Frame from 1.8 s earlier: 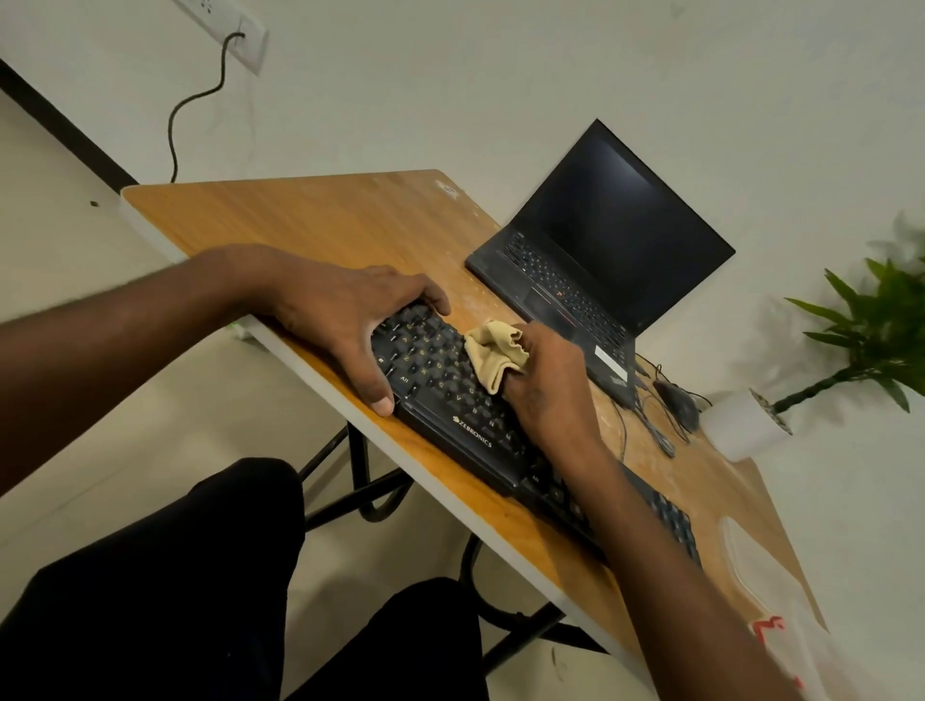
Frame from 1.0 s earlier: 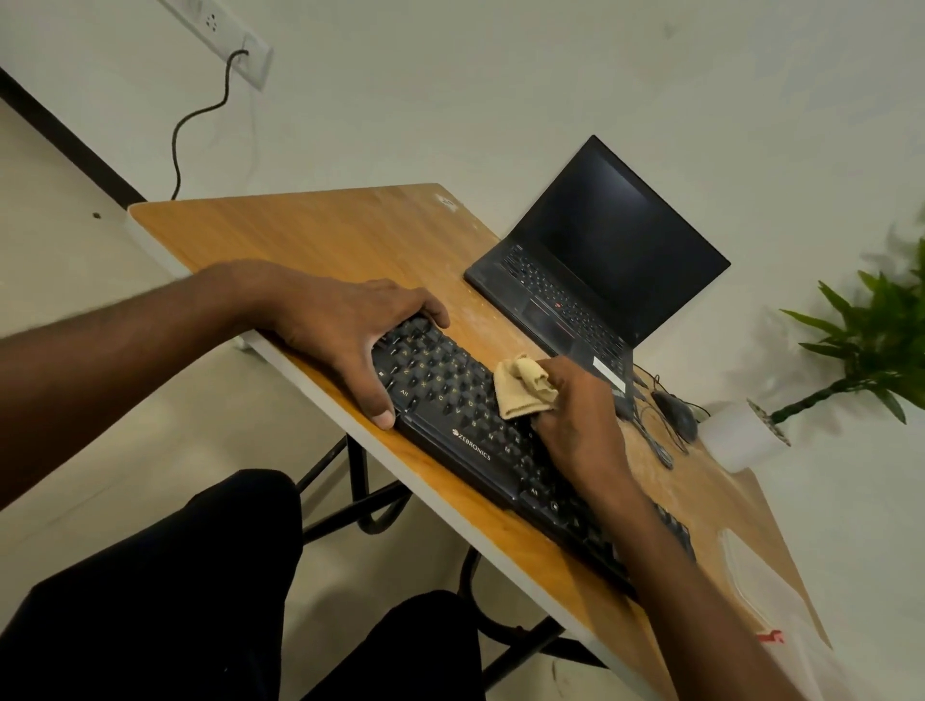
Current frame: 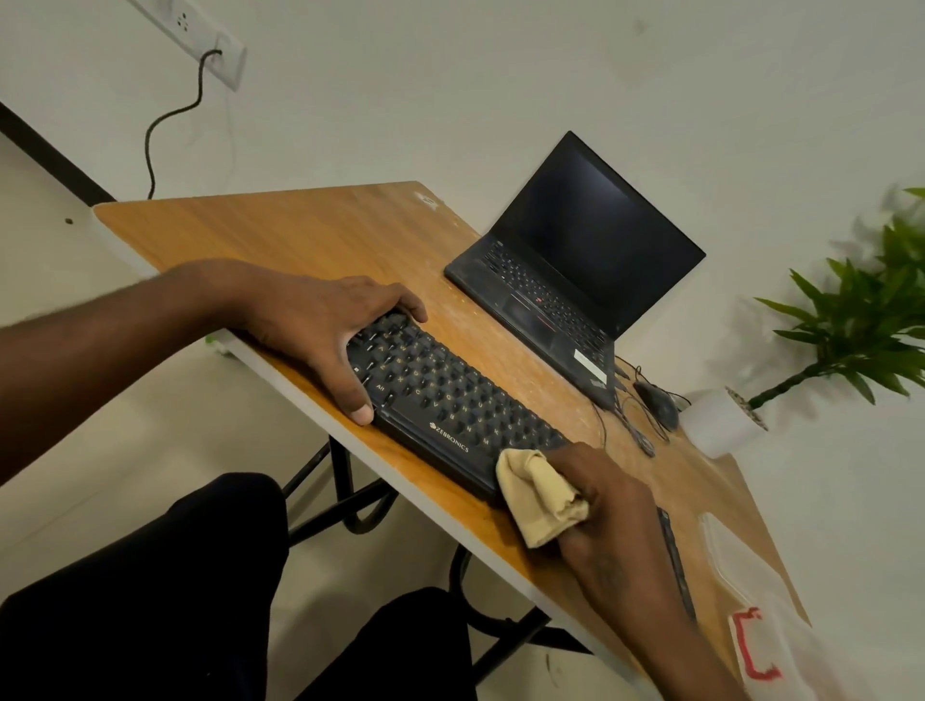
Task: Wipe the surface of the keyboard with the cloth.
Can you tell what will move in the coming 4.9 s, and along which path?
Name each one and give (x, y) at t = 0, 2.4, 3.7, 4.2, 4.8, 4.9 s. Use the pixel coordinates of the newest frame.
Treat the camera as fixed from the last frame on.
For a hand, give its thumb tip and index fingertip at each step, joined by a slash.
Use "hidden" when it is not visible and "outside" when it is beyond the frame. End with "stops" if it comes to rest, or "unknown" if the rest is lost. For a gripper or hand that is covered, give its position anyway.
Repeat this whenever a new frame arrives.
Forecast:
pale yellow cloth: (539, 494) (375, 389) (349, 344) (391, 310) (422, 315) (415, 322)
left hand: (360, 412)/(431, 318) (317, 387)/(407, 278) (325, 387)/(406, 266) (327, 382)/(408, 263) (323, 384)/(404, 272) (324, 381)/(403, 270)
right hand: (531, 498)/(523, 462) (359, 389)/(352, 354) (336, 349)/(323, 324) (404, 317)/(381, 292) (435, 325)/(423, 308) (423, 337)/(404, 315)

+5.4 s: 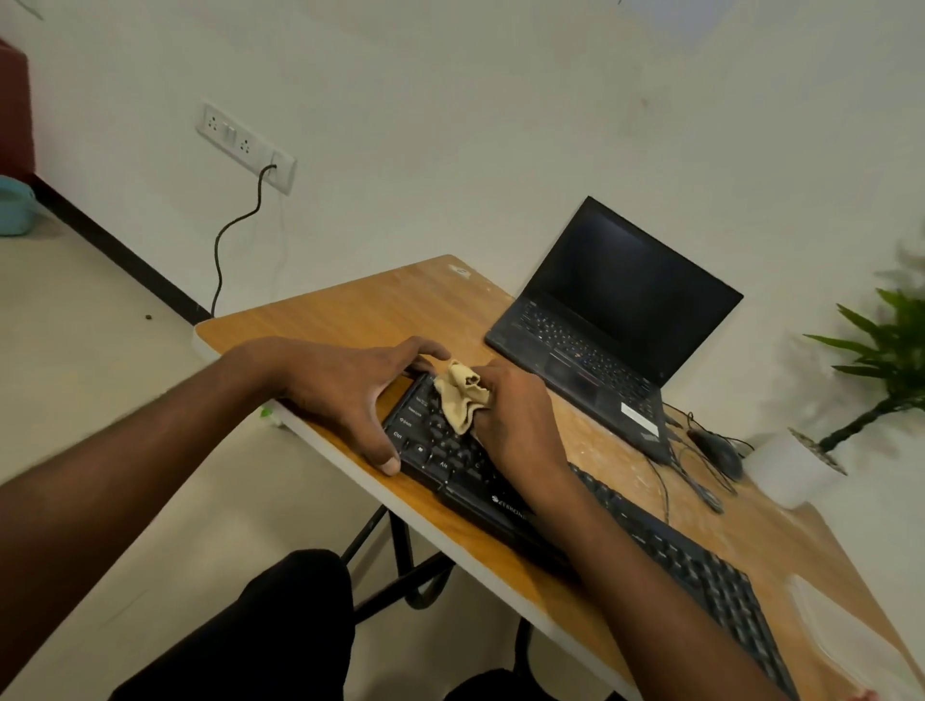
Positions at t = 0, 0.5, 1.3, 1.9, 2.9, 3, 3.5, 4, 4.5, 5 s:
pale yellow cloth: (460, 395) (432, 413) (461, 389) (439, 382) (452, 468) (457, 477) (486, 453) (519, 426) (510, 482) (511, 502)
right hand: (474, 401)/(456, 386) (435, 417)/(419, 399) (475, 400)/(459, 389) (441, 386)/(428, 365) (455, 475)/(430, 435) (452, 478)/(432, 438) (491, 463)/(469, 428) (529, 433)/(508, 414) (507, 488)/(488, 449) (507, 498)/(489, 452)

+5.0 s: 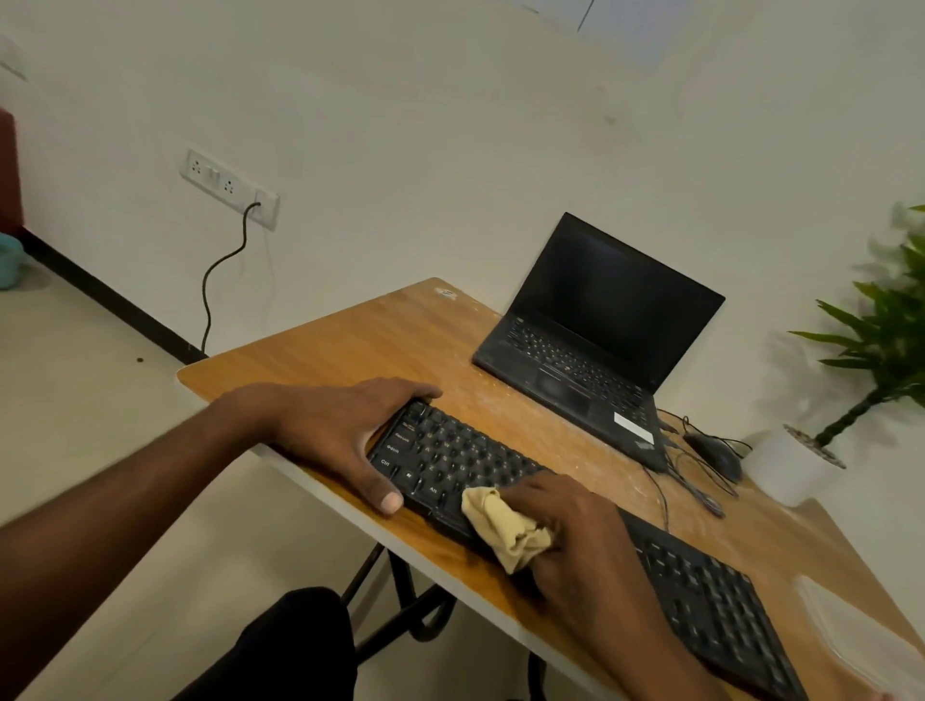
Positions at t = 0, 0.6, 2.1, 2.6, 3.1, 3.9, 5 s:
pale yellow cloth: (504, 528) (518, 489) (539, 543) (521, 507) (554, 464) (556, 532) (590, 485)
left hand: (393, 504)/(448, 387) (407, 513)/(462, 392) (429, 519)/(465, 403) (432, 515)/(465, 402) (434, 513)/(466, 404) (420, 518)/(461, 410) (418, 518)/(463, 413)
right hand: (501, 524)/(479, 478) (532, 499)/(504, 459) (554, 545)/(546, 497) (547, 515)/(529, 481) (580, 463)/(568, 440) (575, 550)/(561, 493) (613, 497)/(596, 465)

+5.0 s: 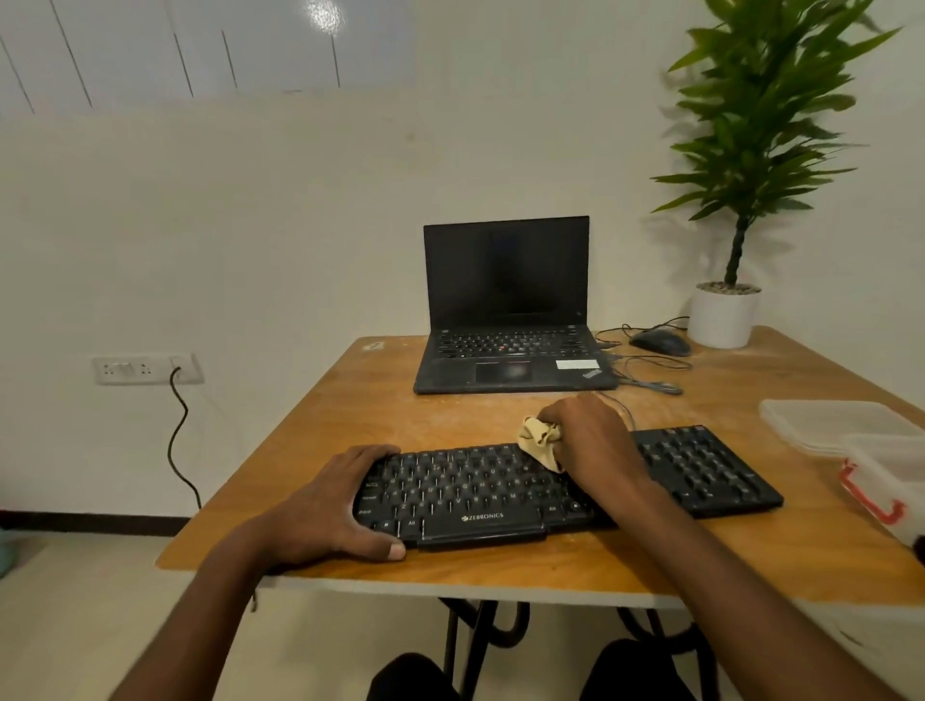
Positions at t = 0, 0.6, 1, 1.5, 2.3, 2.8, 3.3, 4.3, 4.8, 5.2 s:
pale yellow cloth: (541, 441) (555, 443) (605, 501) (606, 467) (637, 490) (638, 442) (649, 443) (707, 470) (681, 432) (706, 433)
right hand: (562, 439)/(537, 422) (574, 437)/(549, 423) (627, 509)/(588, 465) (634, 467)/(595, 437) (665, 495)/(619, 462) (660, 441)/(628, 409) (672, 446)/(640, 416) (733, 475)/(693, 442) (703, 429)/(674, 408) (726, 430)/(700, 406)

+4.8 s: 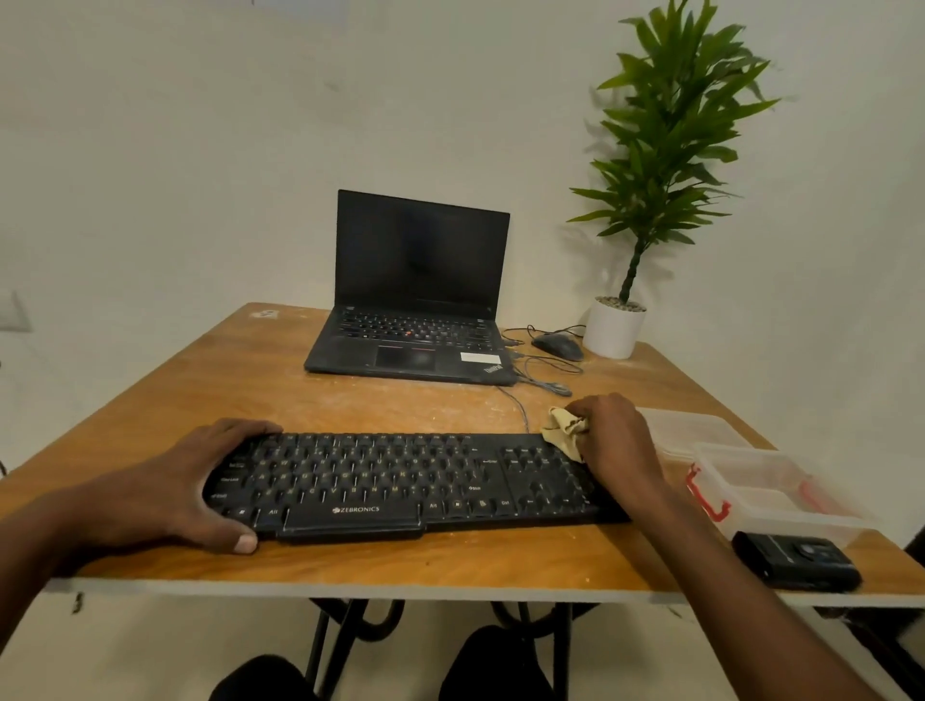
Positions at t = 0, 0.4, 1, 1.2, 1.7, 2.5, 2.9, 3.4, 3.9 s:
pale yellow cloth: (565, 431) (586, 433) (533, 433) (492, 435) (564, 485) (531, 474) (536, 487) (552, 492) (334, 541)
right hand: (585, 429)/(562, 408) (603, 432)/(585, 407) (545, 438)/(528, 410) (504, 433)/(484, 410) (583, 489)/(555, 457) (547, 479)/(524, 448) (550, 492)/(520, 465) (562, 509)/(551, 461) (354, 542)/(329, 480)

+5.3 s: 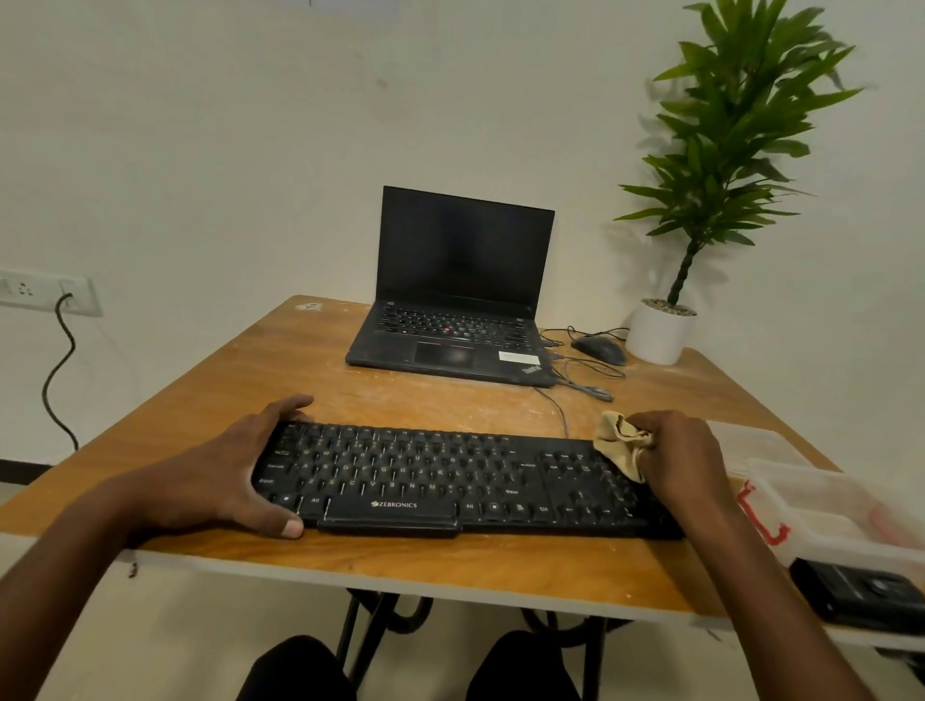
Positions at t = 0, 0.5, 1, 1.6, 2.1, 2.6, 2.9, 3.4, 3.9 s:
pale yellow cloth: (622, 442) (442, 448) (270, 451) (524, 471) (638, 487) (380, 480) (259, 493) (574, 495) (570, 506)
left hand: (294, 540)/(321, 395) (301, 536)/(321, 392) (296, 534)/(296, 367) (291, 536)/(311, 385) (293, 533)/(313, 389) (294, 530)/(312, 391) (304, 517)/(311, 387) (290, 535)/(311, 393) (296, 531)/(314, 397)
right hand: (643, 453)/(625, 416) (454, 448)/(434, 425) (295, 446)/(262, 437) (543, 466)/(509, 447) (643, 509)/(632, 456) (391, 477)/(378, 438) (268, 489)/(242, 457) (600, 501)/(558, 461) (568, 545)/(565, 472)

